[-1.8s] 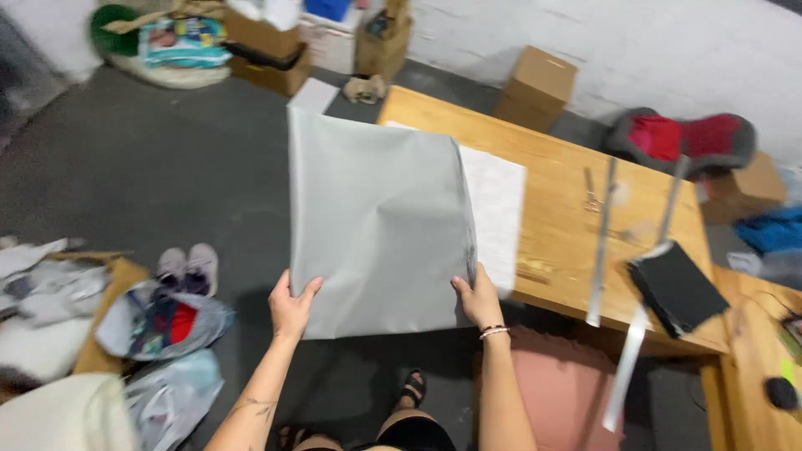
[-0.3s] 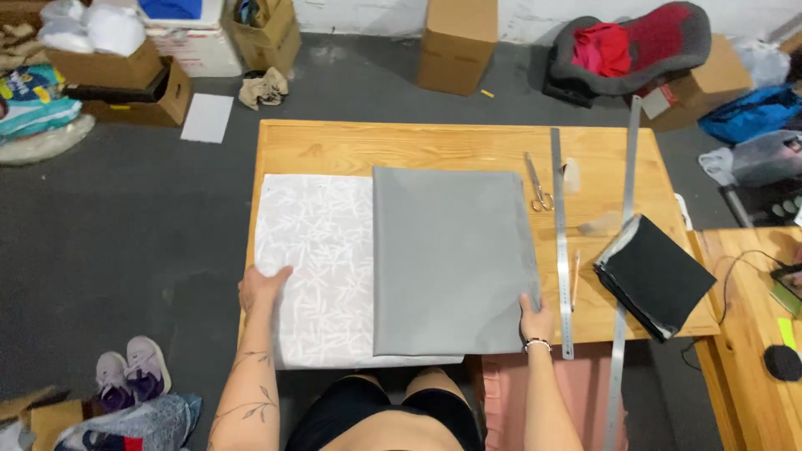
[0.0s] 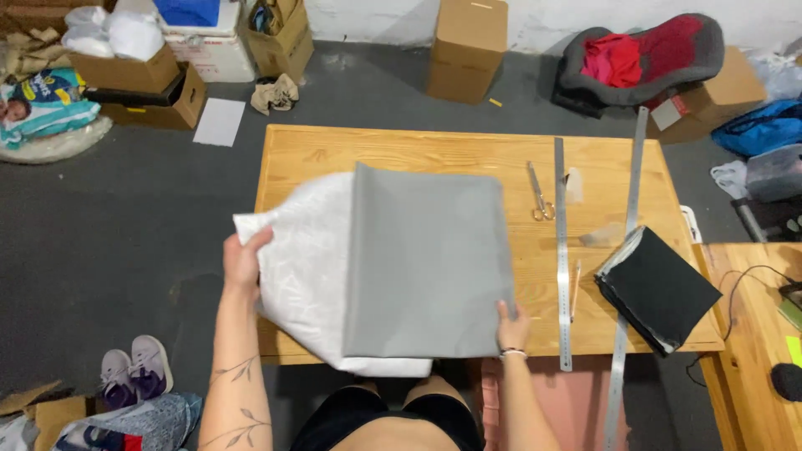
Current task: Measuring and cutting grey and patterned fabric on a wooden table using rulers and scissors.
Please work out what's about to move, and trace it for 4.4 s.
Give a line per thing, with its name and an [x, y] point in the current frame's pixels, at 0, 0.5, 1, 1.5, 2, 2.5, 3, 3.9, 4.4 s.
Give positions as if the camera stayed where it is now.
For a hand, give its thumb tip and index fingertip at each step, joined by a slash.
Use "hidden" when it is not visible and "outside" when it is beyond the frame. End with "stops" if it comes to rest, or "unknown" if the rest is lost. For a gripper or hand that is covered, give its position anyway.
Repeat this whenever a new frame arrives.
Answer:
grey fabric: [429, 263] [451, 263] [394, 321] [338, 234] [327, 243] [250, 184] [270, 181] [365, 250] [364, 253]
leaf-patterned fabric: [311, 266] [419, 211] [461, 241] [450, 266] [447, 262] [441, 257] [440, 268] [486, 251] [486, 251]
left hand: [275, 229]/[270, 225] [449, 176]/[443, 154] [399, 184]/[386, 172] [338, 266]/[325, 270] [312, 237]/[293, 241] [189, 211]/[182, 208] [178, 183]/[182, 164] [303, 236]/[295, 230] [426, 283]/[427, 254]
right hand: [500, 302]/[514, 303] [475, 292]/[489, 275] [533, 275]/[542, 263] [491, 278]/[501, 259] [477, 280]/[490, 257] [456, 278]/[470, 244] [447, 240]/[423, 234] [424, 268]/[453, 247] [471, 297]/[486, 276]

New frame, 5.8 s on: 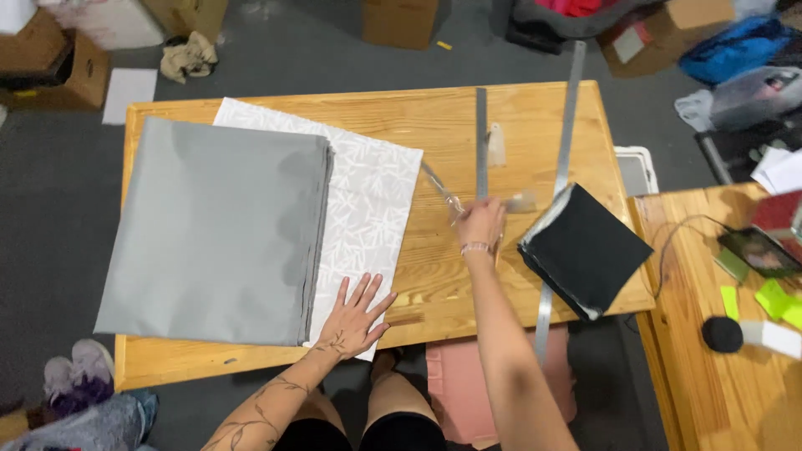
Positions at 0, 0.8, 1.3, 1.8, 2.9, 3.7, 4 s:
leaf-patterned fabric: [361, 219] [353, 247] [353, 247] [353, 247] [353, 247] [362, 290] [366, 298]
metal scissors: [449, 198] [358, 424] [359, 417] [362, 404] [363, 375] [369, 389] [367, 399]
left hand: [390, 325]/[397, 293] [340, 394]/[353, 359] [334, 372]/[350, 355] [371, 340]/[371, 308] [371, 341]/[376, 310] [365, 385]/[374, 353] [364, 377]/[373, 345]
right hand: [468, 214]/[472, 210] [375, 444]/[341, 441] [378, 435]/[339, 434] [377, 423]/[334, 413] [367, 395]/[341, 397] [371, 405]/[345, 416] [368, 418]/[342, 425]

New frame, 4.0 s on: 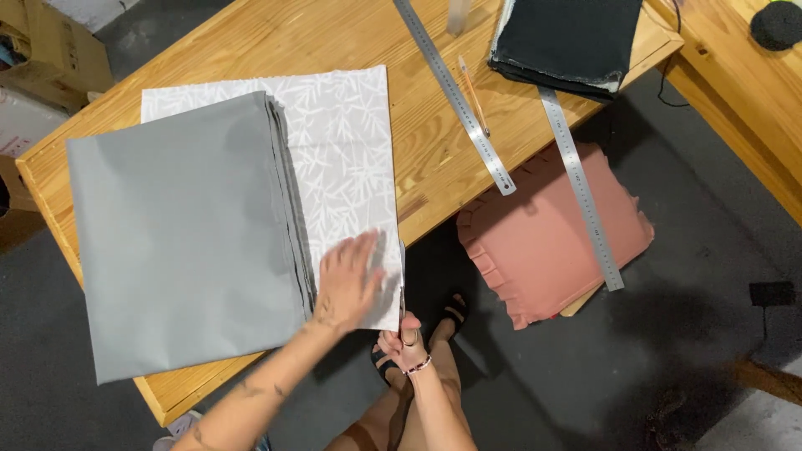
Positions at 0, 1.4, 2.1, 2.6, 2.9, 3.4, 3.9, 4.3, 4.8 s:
leaf-patterned fabric: [338, 188] [338, 192] [346, 198] [352, 210] [358, 215] [360, 223] [358, 223] [369, 229] [369, 229]
metal scissors: [403, 294] [403, 254] [408, 254] [416, 258] [417, 250] [425, 242] [428, 233] [431, 247] [443, 241]
left hand: [385, 271]/[377, 235] [378, 235]/[369, 200] [384, 254]/[377, 216] [387, 205]/[379, 171] [403, 202]/[407, 169] [405, 217]/[413, 185] [405, 218]/[414, 186] [430, 211]/[436, 176] [439, 210]/[451, 176]
right hand: [419, 316]/[398, 337] [415, 281]/[388, 295] [428, 275]/[395, 285] [426, 279]/[400, 292] [432, 273]/[397, 279] [453, 257]/[398, 246] [452, 250]/[402, 221] [439, 268]/[402, 248] [455, 258]/[414, 231]

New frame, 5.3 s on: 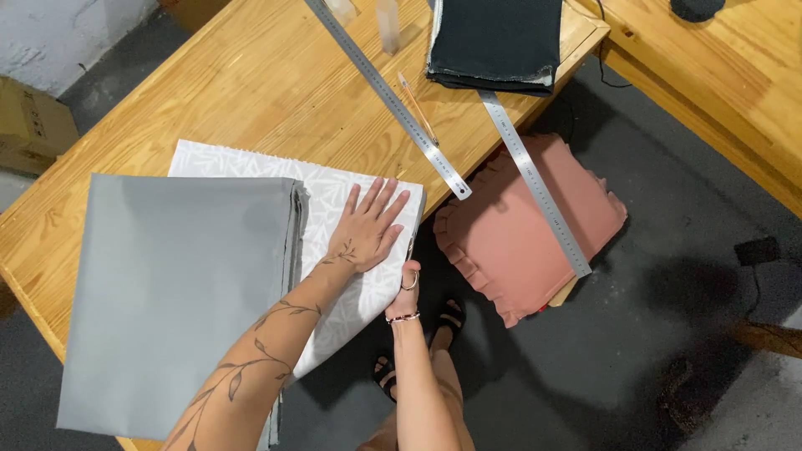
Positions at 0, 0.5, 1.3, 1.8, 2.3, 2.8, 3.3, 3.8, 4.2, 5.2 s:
grey fabric: [179, 303] [179, 303] [179, 303] [179, 303] [162, 267] [143, 247] stops
leaf-patterned fabric: [341, 257] [341, 257] [334, 215] [315, 186] [283, 163] [255, 133] [256, 132] [202, 142] [213, 194] [208, 150]
metal scissors: [414, 244] [436, 228] [419, 160] [386, 130] [353, 93] stops
left hand: [402, 227]/[411, 193] [401, 227]/[409, 194] [364, 208]/[345, 177] [316, 141]/[292, 122] [251, 84]/[223, 77] [255, 106]/[220, 89] [288, 148]/[256, 131] [210, 142]/[213, 167] [203, 198]/[209, 207] [213, 144]/[222, 163]
right hand: [419, 257]/[387, 241] [441, 247]/[414, 265] [412, 182]/[411, 189] [396, 150]/[400, 151] [361, 117]/[369, 112] [364, 116]/[370, 107] [319, 153]/[328, 133] [214, 193]/[200, 172] [245, 162]/[227, 141] [298, 65]/[308, 80]

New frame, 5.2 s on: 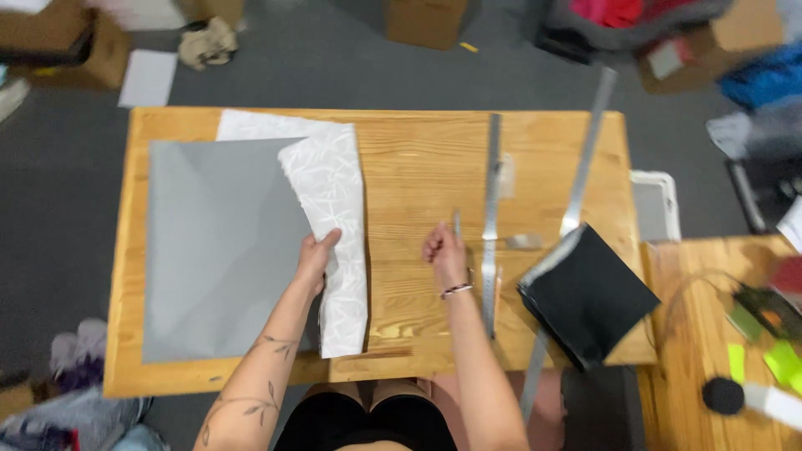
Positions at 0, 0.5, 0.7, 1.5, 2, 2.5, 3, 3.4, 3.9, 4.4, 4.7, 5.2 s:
grey fabric: [232, 248] [232, 248] [232, 248] [232, 248] [233, 244] [189, 242] [203, 267] [130, 220] [238, 245] [227, 241] [243, 238] [216, 234]
leaf-patterned fabric: [336, 219] [370, 229] [370, 229] [364, 233] [312, 145] [312, 145] [312, 145] [312, 145] [312, 145] [312, 145] [312, 145] [404, 219]
left hand: [344, 227]/[336, 229] [417, 287]/[418, 268] [365, 288]/[368, 279] [333, 360]/[300, 311] [273, 336]/[277, 322] [151, 286]/[176, 283] [67, 284]/[96, 291] outside [104, 308]/[98, 308] [243, 308]/[232, 281] [321, 348]/[325, 310] [365, 263]/[357, 250]
right hand: [441, 222]/[437, 239] [655, 232]/[694, 230] [615, 243]/[630, 234] [368, 244]/[359, 228] [354, 252]/[360, 243] [301, 250]/[298, 256] [292, 282]/[306, 248] [391, 283]/[413, 257] [407, 283]/[431, 262] [388, 283]/[412, 263] [419, 260]/[432, 260] [409, 240]/[423, 231]

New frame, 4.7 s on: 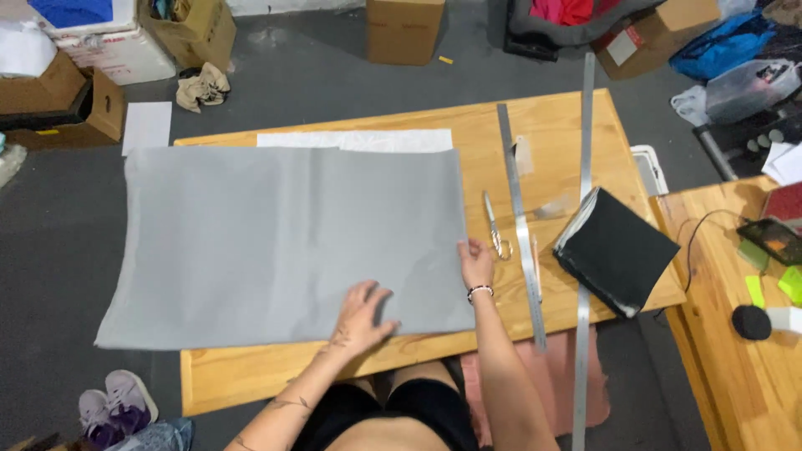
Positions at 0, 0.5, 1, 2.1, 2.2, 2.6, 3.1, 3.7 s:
grey fabric: [294, 244] [278, 239] [250, 228] [222, 236] stops
leaf-patterned fabric: [357, 140] [442, 203] [397, 190] [390, 222] [389, 223] [383, 220] [381, 217] [372, 227]
left hand: [395, 326]/[390, 293] [416, 247]/[403, 239] [311, 218]/[306, 212] [289, 272]/[307, 272] [304, 287]/[307, 285] [316, 284]/[308, 285] [307, 281]/[307, 279] [293, 284]/[289, 279]
right hand: [459, 241]/[469, 241] [448, 223]/[458, 215] [454, 172]/[452, 165] [346, 306]/[345, 306] [346, 309]/[345, 308] [325, 310]/[329, 289] [407, 237]/[415, 230] [485, 277]/[481, 281]

